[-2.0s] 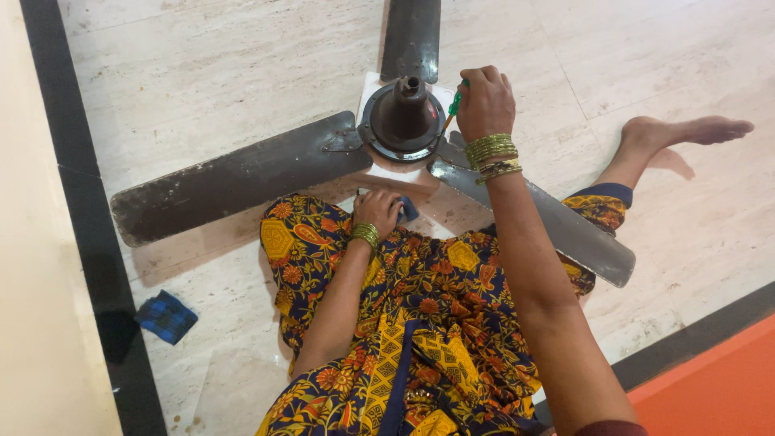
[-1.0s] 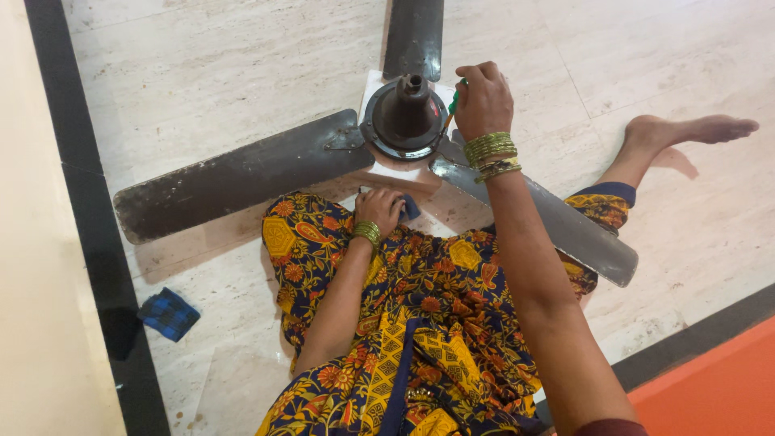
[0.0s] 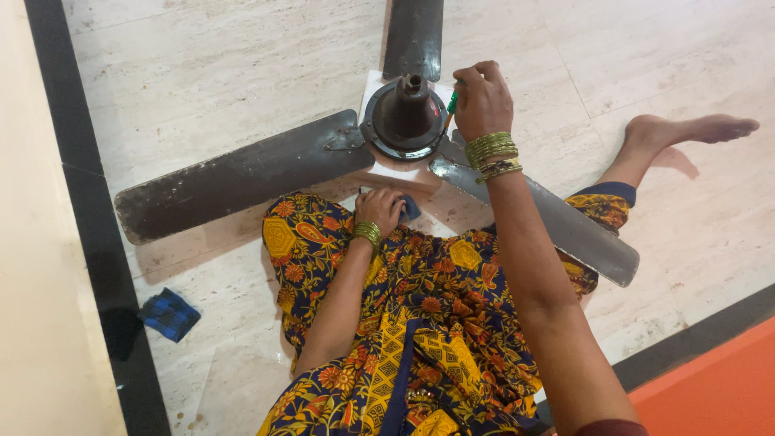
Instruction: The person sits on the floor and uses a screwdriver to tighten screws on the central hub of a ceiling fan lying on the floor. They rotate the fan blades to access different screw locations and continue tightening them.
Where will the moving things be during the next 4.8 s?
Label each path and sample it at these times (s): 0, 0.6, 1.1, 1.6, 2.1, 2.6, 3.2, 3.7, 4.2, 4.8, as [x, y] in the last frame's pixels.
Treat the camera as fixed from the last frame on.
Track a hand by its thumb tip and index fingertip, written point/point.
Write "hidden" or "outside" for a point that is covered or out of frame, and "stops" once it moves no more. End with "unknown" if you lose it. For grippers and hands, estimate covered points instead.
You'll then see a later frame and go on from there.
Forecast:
green-handled screwdriver: [453, 104] [455, 105] [455, 105] [453, 106] [453, 106] [452, 106] [454, 104] [456, 109] [477, 114] [512, 174]
left hand: [402, 202]/[400, 195] [402, 203]/[399, 197] [401, 203]/[399, 196] [402, 203]/[400, 197] [401, 204]/[399, 197] [401, 204]/[400, 197] [401, 203]/[400, 196] [402, 204]/[401, 198] [402, 205]/[401, 199] [386, 213]/[387, 200]
right hand: [460, 82]/[459, 77] [468, 86]/[464, 75] [469, 86]/[466, 71] [457, 83]/[462, 77] [457, 83]/[459, 79] [458, 86]/[460, 78] [459, 86]/[460, 76] [463, 93]/[461, 80] [489, 97]/[487, 87] [541, 171]/[543, 158]

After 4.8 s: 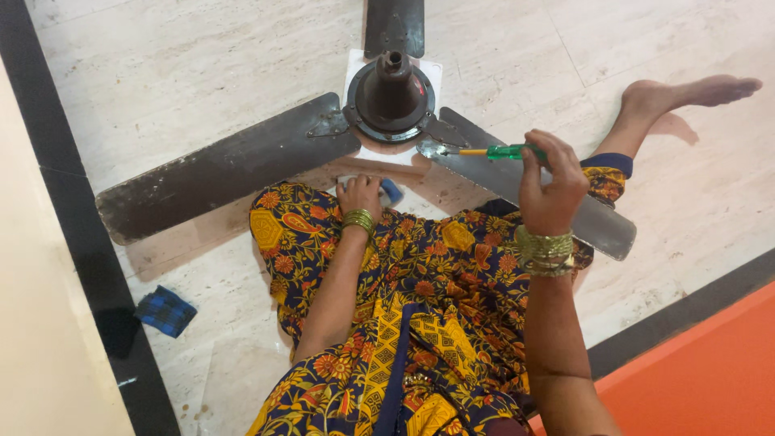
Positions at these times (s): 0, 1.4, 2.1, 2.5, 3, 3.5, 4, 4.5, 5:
green-handled screwdriver: [499, 153] [462, 104] [447, 103] [442, 104] [437, 105] [438, 104] [435, 105] [436, 101] [438, 98]
left hand: [376, 194]/[377, 181] [400, 191]/[399, 186] [392, 187]/[393, 181] stops
right hand: [530, 149]/[531, 134] [474, 88]/[479, 81] [456, 91]/[458, 82] [449, 93]/[449, 86] [445, 94]/[444, 85] [444, 92]/[444, 84] [441, 94]/[442, 85] [441, 91]/[445, 74] [442, 85]/[446, 67]

